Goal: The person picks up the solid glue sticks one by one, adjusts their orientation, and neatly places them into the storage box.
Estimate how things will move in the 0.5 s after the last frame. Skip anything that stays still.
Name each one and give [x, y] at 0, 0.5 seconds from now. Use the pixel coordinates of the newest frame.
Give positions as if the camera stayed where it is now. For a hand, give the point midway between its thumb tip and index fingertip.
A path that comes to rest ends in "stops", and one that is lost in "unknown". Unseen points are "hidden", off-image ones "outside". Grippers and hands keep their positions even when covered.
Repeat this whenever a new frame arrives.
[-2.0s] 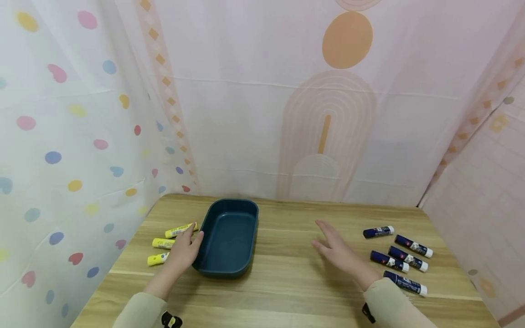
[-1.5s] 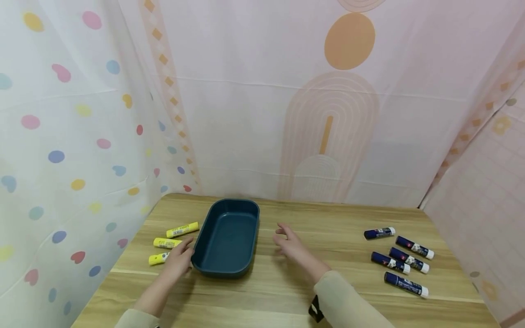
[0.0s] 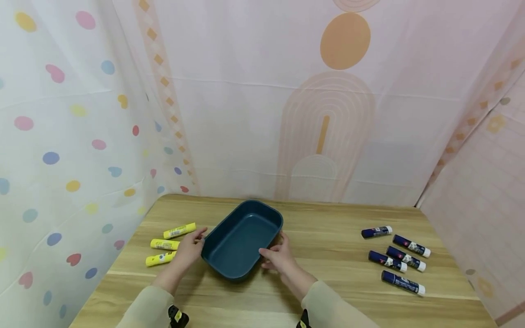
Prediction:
left hand: [193, 233] [187, 248]
right hand: [260, 239] [271, 208]

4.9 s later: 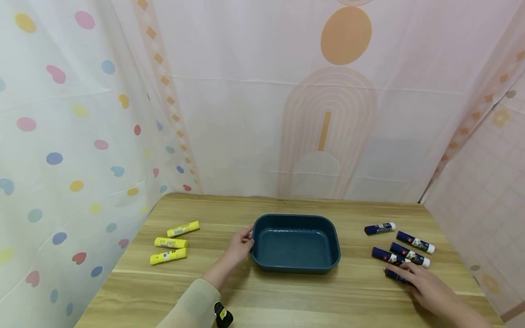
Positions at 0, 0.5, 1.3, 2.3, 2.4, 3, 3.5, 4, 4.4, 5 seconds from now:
navy and white glue stick: [404, 280] [399, 267] [379, 253] [316, 240] [308, 240] [276, 245] [268, 245] [263, 247] stops
right hand: [381, 273] [377, 261] [362, 242] [303, 227] [293, 228] [261, 234] [253, 234] [249, 237] [252, 238] [280, 231]

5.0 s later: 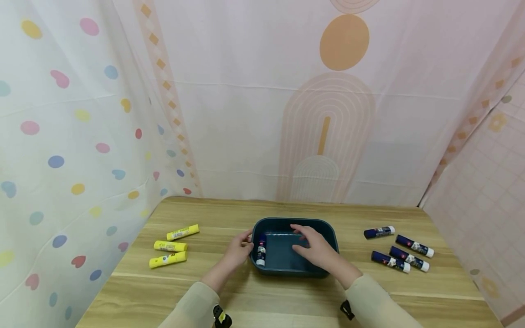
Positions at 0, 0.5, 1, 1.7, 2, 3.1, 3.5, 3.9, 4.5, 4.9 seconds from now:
navy and white glue stick: [390, 261] [390, 261] [390, 261] [390, 261] [386, 260] [377, 247] [372, 246] [354, 240] [314, 242] [295, 245]
right hand: [279, 234] [308, 236] [343, 243] [366, 255] [367, 254] [357, 240] [355, 236] [342, 230] [301, 230] [280, 235]

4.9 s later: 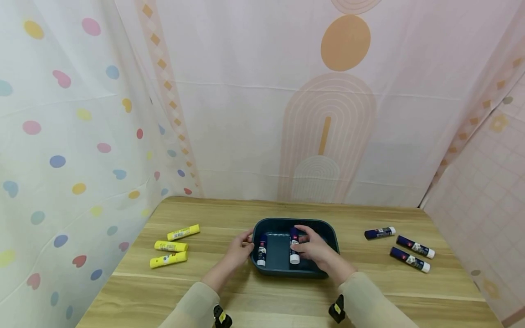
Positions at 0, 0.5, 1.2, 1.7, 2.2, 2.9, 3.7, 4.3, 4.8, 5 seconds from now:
navy and white glue stick: [294, 246] [277, 251] [269, 251] stops
navy and white glue stick: [410, 260] [410, 260] [410, 260] [410, 260] [410, 260] [410, 260] [410, 260] [409, 260] [404, 254] [398, 251]
right hand: [280, 235] [264, 241] [258, 240] [260, 239] [271, 233] [315, 238] [370, 247] [388, 253] [383, 246] [377, 242]

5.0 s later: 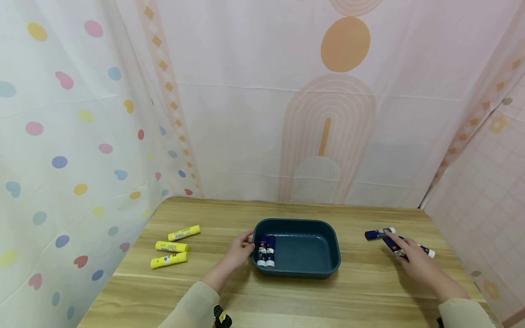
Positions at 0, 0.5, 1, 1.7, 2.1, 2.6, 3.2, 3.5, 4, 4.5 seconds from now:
navy and white glue stick: [397, 251] [382, 248] [360, 245] [309, 242] [297, 246] [284, 251] [278, 251] stops
right hand: [377, 242] [363, 239] [345, 233] [294, 230] [281, 235] [268, 242] [264, 241] [267, 240] [275, 238] [301, 230]

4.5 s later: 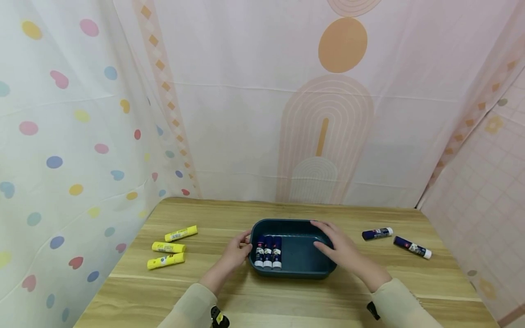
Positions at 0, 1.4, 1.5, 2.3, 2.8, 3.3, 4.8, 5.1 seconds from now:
navy and white glue stick: [413, 248] [413, 248] [413, 248] [408, 245] [409, 243] [406, 243] [337, 235] [324, 236]
right hand: [299, 231] [379, 233] [380, 234] [393, 240] [392, 236] [388, 232] [324, 224] [311, 223]

